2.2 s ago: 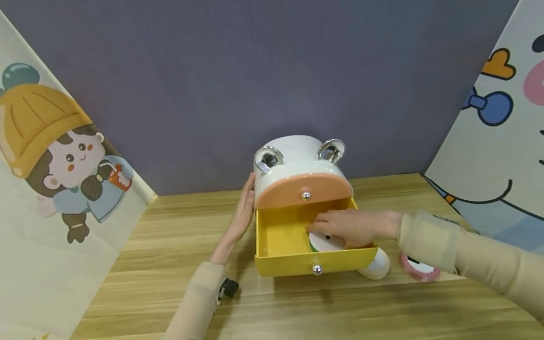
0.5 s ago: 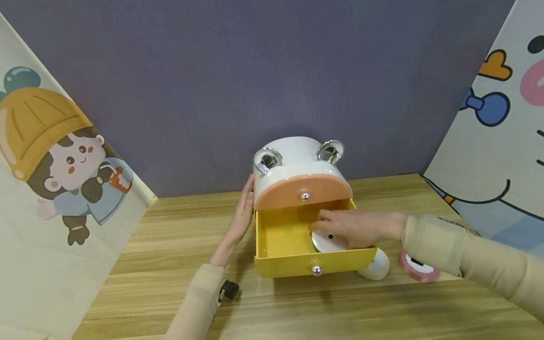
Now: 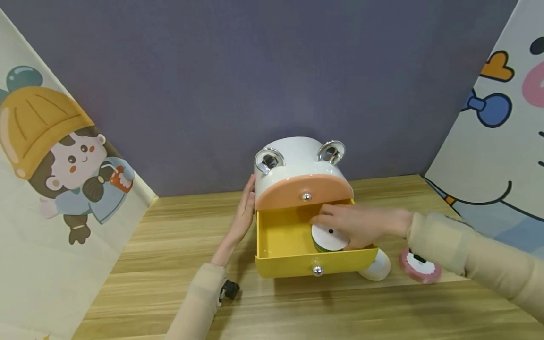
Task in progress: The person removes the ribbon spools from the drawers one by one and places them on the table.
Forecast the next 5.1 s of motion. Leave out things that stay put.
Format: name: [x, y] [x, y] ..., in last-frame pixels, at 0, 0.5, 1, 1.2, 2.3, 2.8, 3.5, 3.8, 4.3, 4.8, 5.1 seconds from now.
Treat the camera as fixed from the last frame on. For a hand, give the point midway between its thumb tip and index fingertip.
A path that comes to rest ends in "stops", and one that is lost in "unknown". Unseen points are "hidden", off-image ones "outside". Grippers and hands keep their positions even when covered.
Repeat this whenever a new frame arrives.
white spool of green ribbon: [331, 234] [337, 223] [365, 218] [387, 224] [417, 287] [397, 312] [383, 320] stops
right hand: [329, 238] [334, 229] [360, 222] [381, 229] [412, 291] [389, 313] [372, 325] [372, 325] [373, 325] [354, 308] [332, 294]

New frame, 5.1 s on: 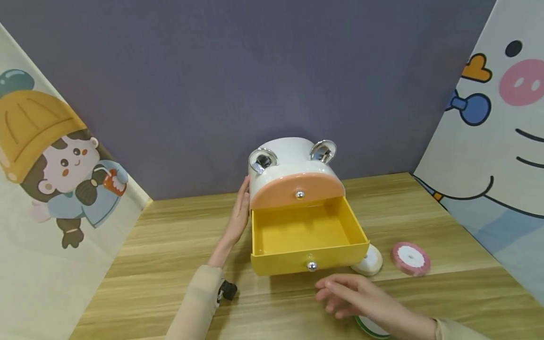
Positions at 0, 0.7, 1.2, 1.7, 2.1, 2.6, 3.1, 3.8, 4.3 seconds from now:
yellow drawer: [309, 246] [308, 246] [306, 235] [303, 228] [300, 222] [299, 217] stops
right hand: [326, 288] [310, 274] [309, 258] [303, 245] [301, 235] [299, 226] [298, 223] [300, 243] [296, 240]

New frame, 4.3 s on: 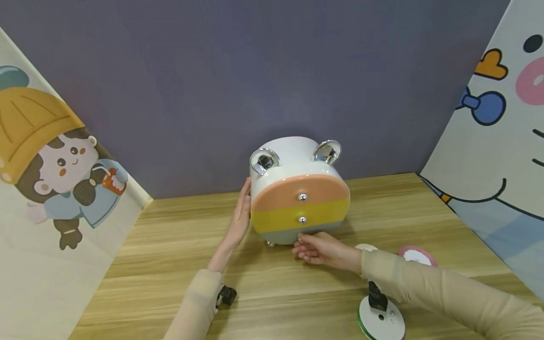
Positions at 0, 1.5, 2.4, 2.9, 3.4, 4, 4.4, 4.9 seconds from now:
gray-green drawer: [301, 235] [305, 249] [306, 262] stops
right hand: [298, 243] [303, 270] [305, 293] [304, 297] [300, 254] stops

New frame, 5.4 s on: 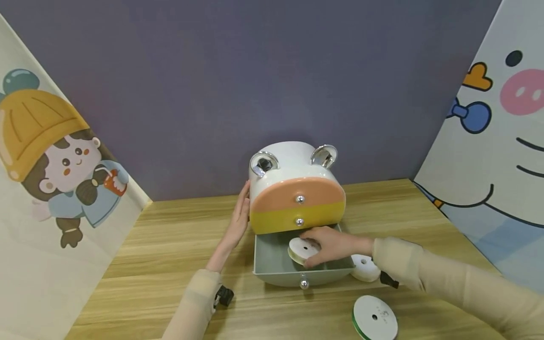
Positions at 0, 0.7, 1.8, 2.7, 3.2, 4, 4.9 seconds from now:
white spool of pale yellow ribbon: [304, 250] [334, 246] [433, 306] [432, 318] stops
right hand: [305, 255] [336, 244] [434, 306] [430, 318] [425, 312] [328, 311] [298, 294]

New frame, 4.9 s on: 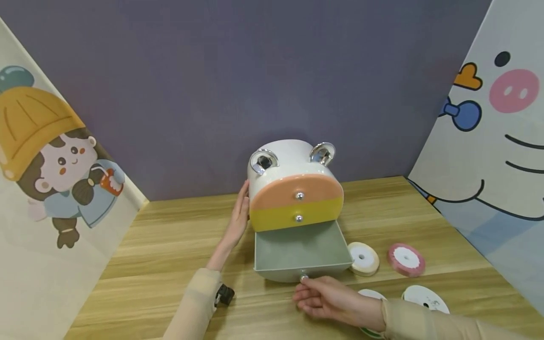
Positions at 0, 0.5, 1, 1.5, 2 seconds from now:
gray-green drawer: [303, 258] [302, 248] [299, 240] [298, 236] [296, 233]
right hand: [298, 289] [299, 271] [295, 255] [295, 248] [294, 244]

